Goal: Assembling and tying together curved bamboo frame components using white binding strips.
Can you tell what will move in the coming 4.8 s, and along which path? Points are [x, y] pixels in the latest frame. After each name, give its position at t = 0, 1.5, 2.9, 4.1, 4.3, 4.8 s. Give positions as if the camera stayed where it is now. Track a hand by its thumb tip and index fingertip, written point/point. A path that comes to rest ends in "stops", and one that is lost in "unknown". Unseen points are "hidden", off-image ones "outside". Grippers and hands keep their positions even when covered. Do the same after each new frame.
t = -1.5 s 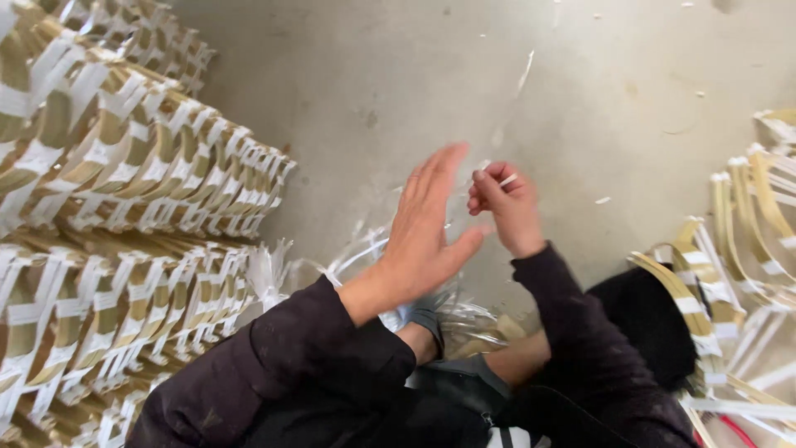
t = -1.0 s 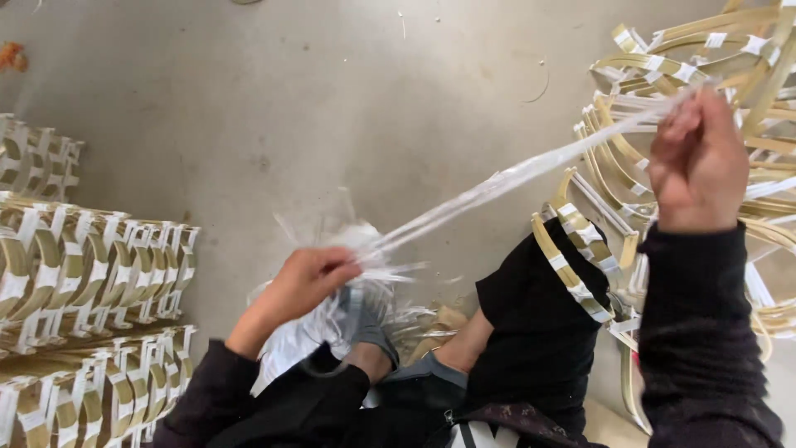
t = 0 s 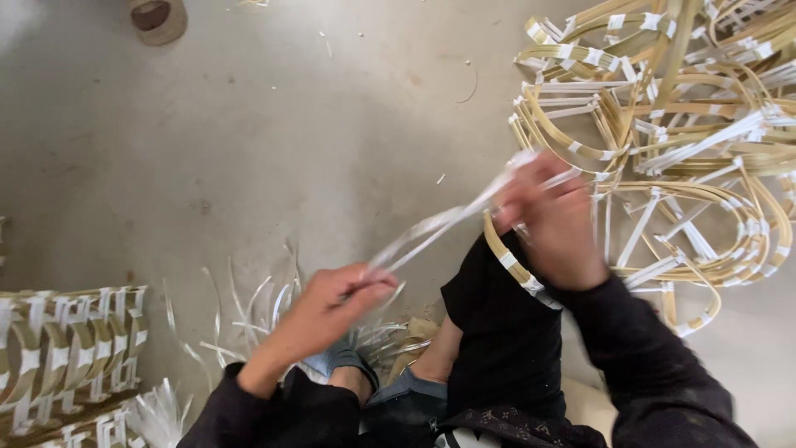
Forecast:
white binding strips: [442, 221] [377, 195] [345, 223] stops
U-shaped bamboo frame: hidden [615, 142] [359, 235] [349, 220] stops
U-shaped bamboo frame: [516, 268] [633, 184] [363, 245] [344, 214] [346, 230] [343, 230]
left hand: [386, 296]/[399, 285] [345, 245]/[351, 238] [315, 245]/[318, 237] [314, 257]/[316, 246] [316, 267]/[323, 254] [316, 256]/[298, 237]
right hand: [521, 177]/[515, 188] [642, 151]/[621, 162] [400, 205]/[402, 208] [418, 180]/[415, 176] [410, 193]/[407, 187] [386, 231]/[383, 212]

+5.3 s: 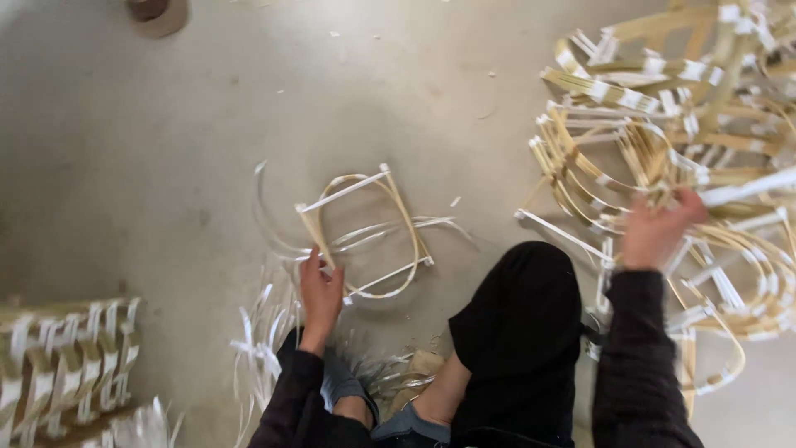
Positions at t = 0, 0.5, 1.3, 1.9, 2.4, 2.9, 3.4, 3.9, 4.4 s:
U-shaped bamboo frame: [665, 187] [546, 158] [370, 233] [370, 233] hidden hidden hidden hidden hidden
U-shaped bamboo frame: hidden hidden [617, 80] [559, 143] [359, 234] [360, 226] [360, 226] [360, 226] hidden
U-shaped bamboo frame: hidden hidden hidden hidden hidden [611, 102] [639, 69] [455, 254] [359, 231]
left hand: [340, 266]/[316, 244] [333, 262]/[318, 238] [315, 274]/[308, 261] [329, 308]/[322, 294] [338, 307]/[332, 286] [330, 303]/[319, 282] [327, 302]/[314, 284] [331, 290]/[331, 254] [320, 266]/[321, 251]
right hand: [633, 201]/[668, 190] [590, 175]/[594, 177] [584, 106]/[606, 73] [563, 203]/[571, 190] [382, 307]/[388, 300] [495, 164]/[498, 141] [679, 113]/[687, 100] [528, 176]/[514, 163] [407, 166]/[402, 143]

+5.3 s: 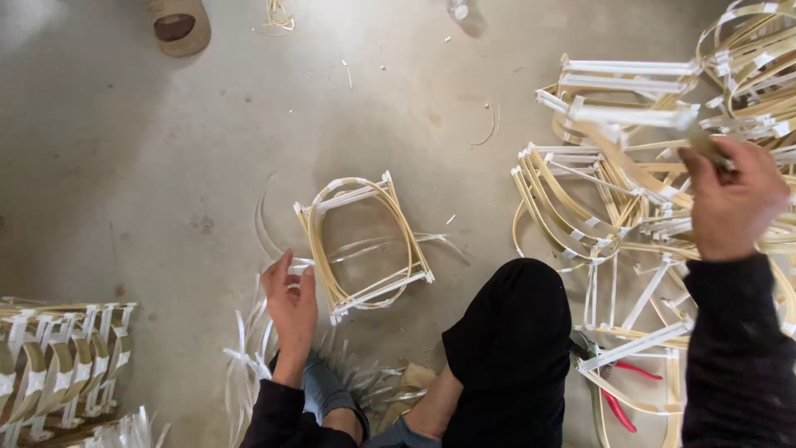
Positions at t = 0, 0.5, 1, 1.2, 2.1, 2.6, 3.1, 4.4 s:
U-shaped bamboo frame: [647, 137] [362, 252] [351, 235] [351, 235] hidden hidden hidden hidden
U-shaped bamboo frame: [628, 77] [628, 77] [628, 77] [569, 57] [531, 245] [370, 371] [311, 286] [369, 260]
U-shaped bamboo frame: hidden [569, 93] [569, 93] [569, 84] [507, 266] [443, 265] [369, 275] hidden
left hand: [308, 271]/[291, 251] [307, 266]/[310, 249] [305, 267]/[291, 249] [306, 262]/[291, 243] [424, 317]/[389, 229] [279, 310]/[284, 279] [268, 302]/[274, 287] [336, 267]/[323, 248]
right hand: [683, 152]/[697, 151] [410, 199]/[407, 202] [555, 87]/[579, 36] [591, 82]/[611, 38] [594, 302]/[601, 272] [509, 300]/[482, 280] [417, 312]/[400, 306] [410, 246]/[415, 211]

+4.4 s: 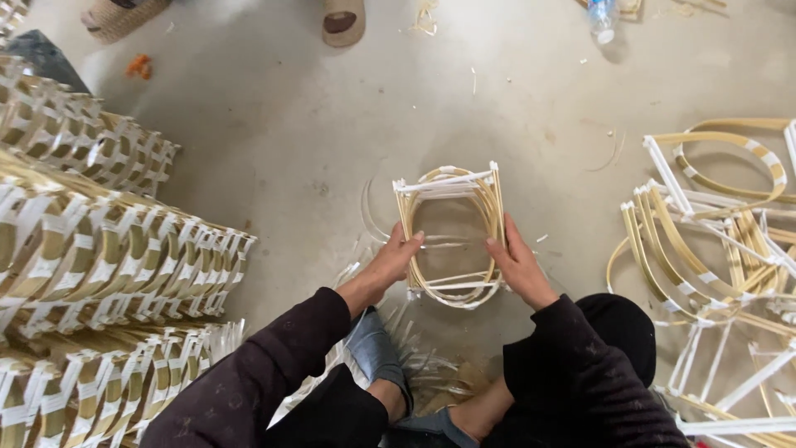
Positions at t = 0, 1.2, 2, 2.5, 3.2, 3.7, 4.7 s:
U-shaped bamboo frame: [715, 172] [545, 188] [452, 245] [452, 245] [452, 245] [452, 245] hidden
U-shaped bamboo frame: [744, 156] [744, 156] [744, 156] [731, 149] [776, 122] [497, 248] [428, 255]
left hand: [420, 233]/[411, 217] [418, 252]/[402, 216] [325, 267]/[325, 259] [330, 274]/[329, 266] [371, 271]/[372, 255] [377, 238]/[394, 239] [384, 249]/[393, 231]
right hand: [491, 239]/[504, 210] [562, 263]/[561, 257] [663, 193]/[684, 166] [691, 201]/[695, 195] [788, 198]/[789, 197] [564, 169]/[565, 167] [493, 308]/[483, 296]

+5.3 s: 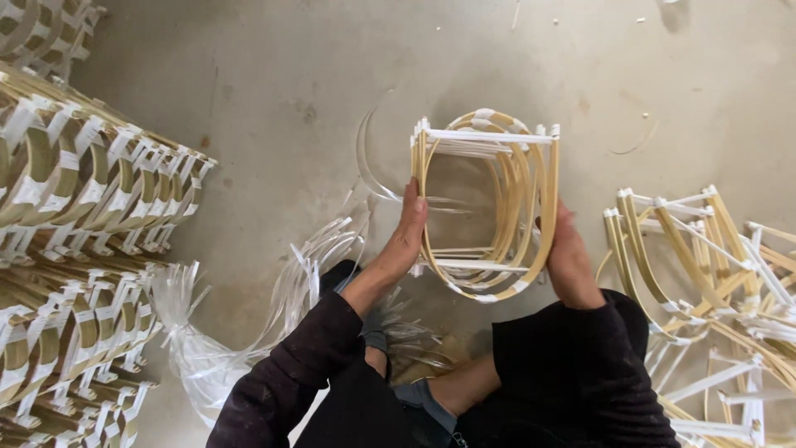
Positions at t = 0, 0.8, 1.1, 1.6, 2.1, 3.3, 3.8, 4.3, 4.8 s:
white binding strips: [438, 205] [438, 205] [438, 205] [444, 207] [446, 222] [418, 214] [419, 211] [414, 222] [424, 212]
U-shaped bamboo frame: [485, 209] [477, 221] [478, 233] hidden hidden hidden hidden hidden hidden
stack of bamboo frames: [483, 205] [475, 222] [478, 231] [490, 232] stops
left hand: [420, 204]/[413, 181] [406, 192]/[426, 199] [393, 202]/[399, 200] [401, 213]/[411, 194] [407, 214]/[408, 215] [405, 211]/[409, 208] [403, 215]/[414, 202] [399, 221]/[399, 222] [408, 205]/[390, 213]
right hand: [562, 210]/[542, 184] [518, 196]/[491, 188] [528, 217]/[515, 205] [640, 201]/[643, 180] [524, 198]/[513, 182] [444, 213]/[447, 208] [440, 216]/[444, 209] [435, 218]/[440, 209] [437, 226]/[437, 221]

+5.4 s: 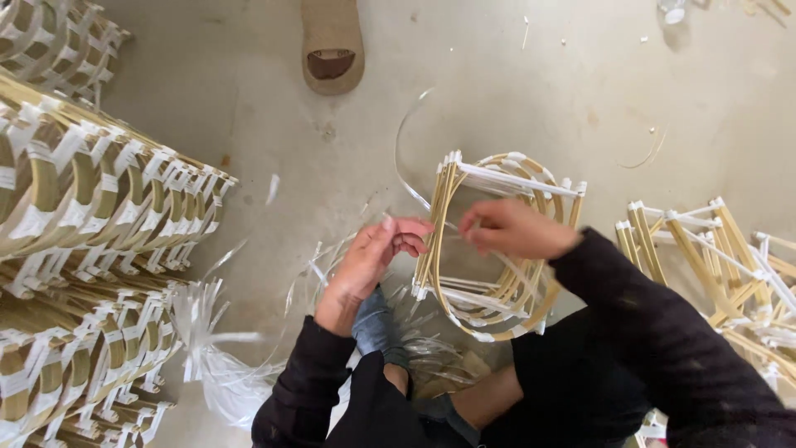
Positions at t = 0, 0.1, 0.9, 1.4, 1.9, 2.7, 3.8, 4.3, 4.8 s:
white binding strips: [445, 227] [450, 227] [436, 230] [440, 229] [438, 232] [468, 252] [444, 239] [466, 213] [446, 221]
left hand: [398, 223]/[424, 229] [408, 234]/[419, 225] [419, 231]/[427, 223] [421, 236]/[430, 224] [425, 230]/[433, 219] [463, 266]/[474, 252] [405, 202]/[412, 222] [444, 211]/[452, 220] [463, 236]/[460, 201]
right hand: [472, 238]/[466, 236] [493, 236]/[475, 235] [468, 252]/[458, 240] [470, 250]/[465, 238] [460, 256]/[447, 243] [465, 253]/[467, 239] [487, 219]/[488, 233] [484, 215]/[477, 214] [461, 227]/[456, 220]

